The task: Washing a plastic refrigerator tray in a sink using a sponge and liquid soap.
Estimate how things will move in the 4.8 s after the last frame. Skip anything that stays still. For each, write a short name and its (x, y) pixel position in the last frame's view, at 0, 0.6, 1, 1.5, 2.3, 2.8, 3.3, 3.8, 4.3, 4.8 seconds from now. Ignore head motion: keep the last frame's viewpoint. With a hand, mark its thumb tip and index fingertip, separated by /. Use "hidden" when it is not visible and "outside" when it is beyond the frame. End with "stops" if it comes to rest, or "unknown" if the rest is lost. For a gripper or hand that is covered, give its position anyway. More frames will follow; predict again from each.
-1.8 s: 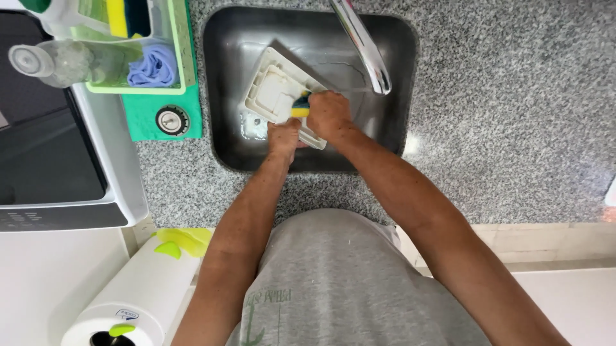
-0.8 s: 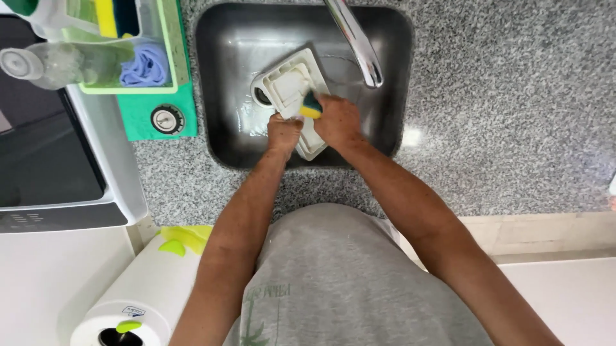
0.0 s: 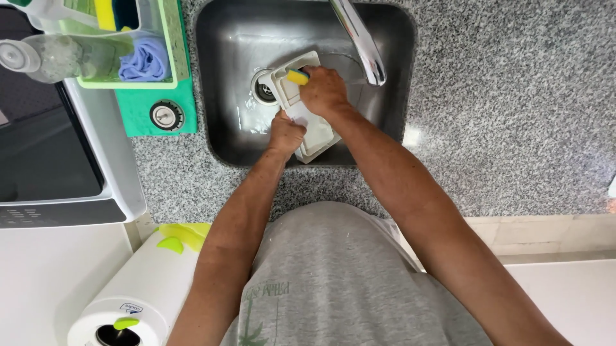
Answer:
white plastic tray: (305, 106) (308, 109) (305, 105) (307, 109) (298, 106) (303, 110) (292, 104) (302, 98) (306, 107) (303, 108)
yellow and green sponge: (299, 76) (299, 88) (297, 86) (296, 81) (286, 100) (289, 90) (293, 105) (309, 87) (305, 91) (287, 97)
left hand: (304, 130)/(304, 115) (305, 132)/(306, 116) (304, 131)/(304, 116) (306, 129)/(303, 113) (304, 130)/(303, 110) (303, 129)/(303, 108) (291, 113)/(280, 88) (292, 90)/(289, 73) (295, 102)/(292, 82) (295, 110)/(288, 86)
right hand: (304, 86)/(301, 76) (313, 86)/(308, 78) (309, 89)/(307, 83) (305, 85)/(301, 79) (303, 109)/(277, 85) (299, 101)/(279, 79) (291, 118)/(290, 92) (314, 101)/(308, 73) (310, 90)/(297, 75) (295, 100)/(282, 83)

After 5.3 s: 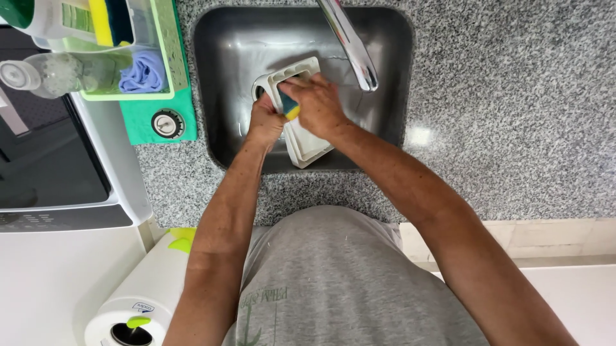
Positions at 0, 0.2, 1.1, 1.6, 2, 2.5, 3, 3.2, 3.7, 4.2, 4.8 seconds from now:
white plastic tray: (302, 111) (304, 111) (303, 105) (299, 107) (305, 107) (301, 107) (278, 98) (278, 94) (326, 108) (342, 118) (358, 107)
yellow and green sponge: (290, 103) (291, 101) (301, 92) (285, 103) (301, 94) (300, 97) (354, 113) (354, 117) (358, 136) stops
left hand: (297, 113)/(291, 93) (296, 115)/(291, 95) (295, 113)/(291, 97) (297, 114)/(288, 97) (296, 113)/(290, 96) (296, 114)/(291, 97) (270, 92)/(265, 84) (265, 79)/(263, 74) (307, 79)/(301, 80) (327, 86)/(325, 90) (334, 90)/(337, 105)
right hand: (304, 102)/(283, 86) (302, 103)/(283, 87) (312, 99)/(288, 79) (301, 105)/(279, 86) (310, 101)/(286, 79) (314, 112)/(294, 85) (358, 126)/(356, 105) (344, 130)/(357, 97) (359, 94)/(361, 87) (366, 108)/(372, 97) (379, 102)/(395, 80)

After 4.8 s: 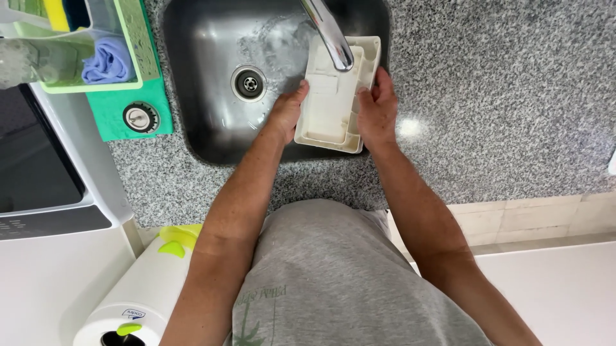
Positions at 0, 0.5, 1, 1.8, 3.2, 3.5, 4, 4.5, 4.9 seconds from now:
white plastic tray: (337, 93) (339, 75) (335, 75) (329, 73) (335, 74) (325, 75) (348, 88) (355, 93) (342, 97)
left hand: (311, 77)/(316, 93) (315, 80)/(312, 79) (305, 69)/(306, 77) (303, 95)/(307, 82) (294, 79)/(292, 89) (279, 68)/(281, 76) (314, 60)/(296, 63) (321, 79)/(316, 82) (308, 83)/(301, 83)
right hand: (357, 86)/(372, 64) (360, 68)/(369, 47) (353, 74)/(375, 50) (348, 66)/(366, 45) (335, 101)/(362, 85) (359, 84)/(371, 75) (371, 105)/(383, 88) (379, 107)/(393, 95) (364, 108)/(378, 94)

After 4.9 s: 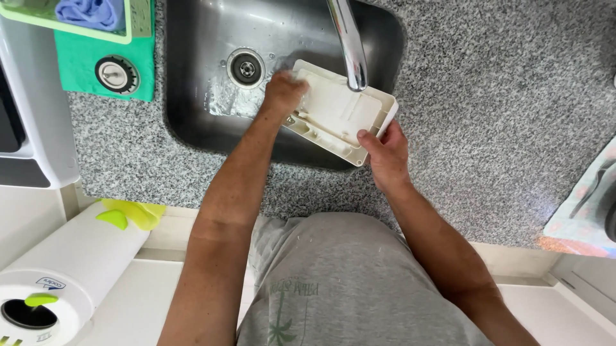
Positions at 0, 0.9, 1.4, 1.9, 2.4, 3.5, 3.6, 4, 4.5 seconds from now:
white plastic tray: (339, 111) (270, 91) (282, 97) (286, 95) (285, 97) (291, 97) stops
yellow and green sponge: hidden (330, 109) (316, 125) (268, 92) (256, 93) (270, 88) (264, 87) (262, 102) (263, 76)
left hand: (306, 86)/(299, 83) (227, 103)/(226, 74) (247, 112)/(245, 89) (257, 119)/(251, 85) (253, 117)/(251, 78) (258, 115)/(255, 84) (256, 118)/(257, 81) (254, 118)/(255, 80) (257, 111)/(253, 83)
right hand: (358, 129)/(372, 118) (324, 138)/(327, 114) (310, 143)/(319, 111) (261, 109)/(266, 77) (268, 114)/(251, 82) (279, 109)/(269, 75) (267, 112)/(264, 72) (273, 109)/(256, 97) (271, 97)/(260, 75)

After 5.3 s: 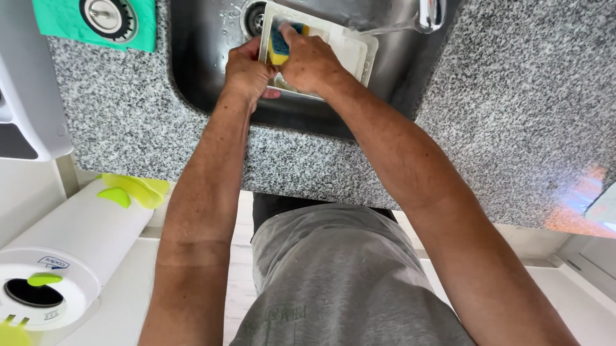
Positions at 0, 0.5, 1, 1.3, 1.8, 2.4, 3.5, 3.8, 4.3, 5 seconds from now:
white plastic tray: (318, 54) (318, 56) (318, 58) (321, 55) (319, 56) (314, 57) (298, 38) (264, 11) (252, 3) (260, 44)
yellow and green sponge: (284, 43) (291, 47) (288, 54) (287, 45) (292, 46) (309, 66) (346, 99) (341, 104) (338, 104) (354, 90)
left hand: (279, 73)/(272, 37) (279, 73)/(275, 38) (280, 71)/(272, 39) (281, 73)/(274, 35) (282, 69)/(276, 37) (277, 69)/(271, 40) (248, 66)/(247, 37) (226, 64)/(226, 32) (210, 64)/(190, 33) (236, 96)/(213, 77)
right hand: (288, 71)/(285, 23) (305, 70)/(294, 27) (305, 70)/(281, 36) (300, 63)/(289, 32) (313, 65)/(295, 34) (331, 85)/(306, 60) (347, 115)/(347, 87) (348, 114)/(342, 92) (347, 111)/(339, 92) (353, 103)/(355, 78)

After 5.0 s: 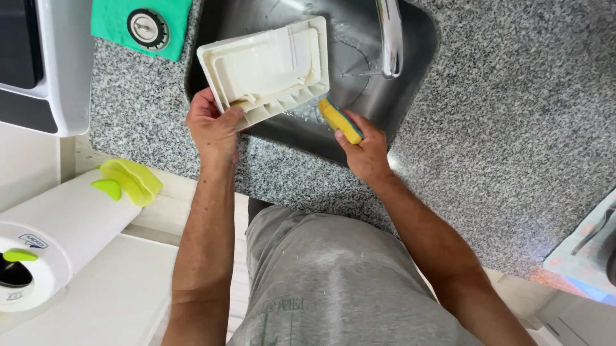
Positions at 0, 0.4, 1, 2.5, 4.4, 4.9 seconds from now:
white plastic tray: (267, 72) (285, 86) (280, 79) (299, 63) (273, 62) (273, 62)
yellow and green sponge: (340, 121) (314, 113) (332, 122) (349, 118) (304, 138) (304, 138)
left hand: (239, 110)/(223, 92) (256, 115)/(243, 99) (250, 107)/(241, 99) (272, 52)/(264, 40) (261, 96)/(257, 87) (252, 97)/(249, 103)
right hand: (337, 131)/(342, 111) (313, 120)/(310, 96) (327, 125)/(331, 105) (347, 130)/(363, 100) unknown

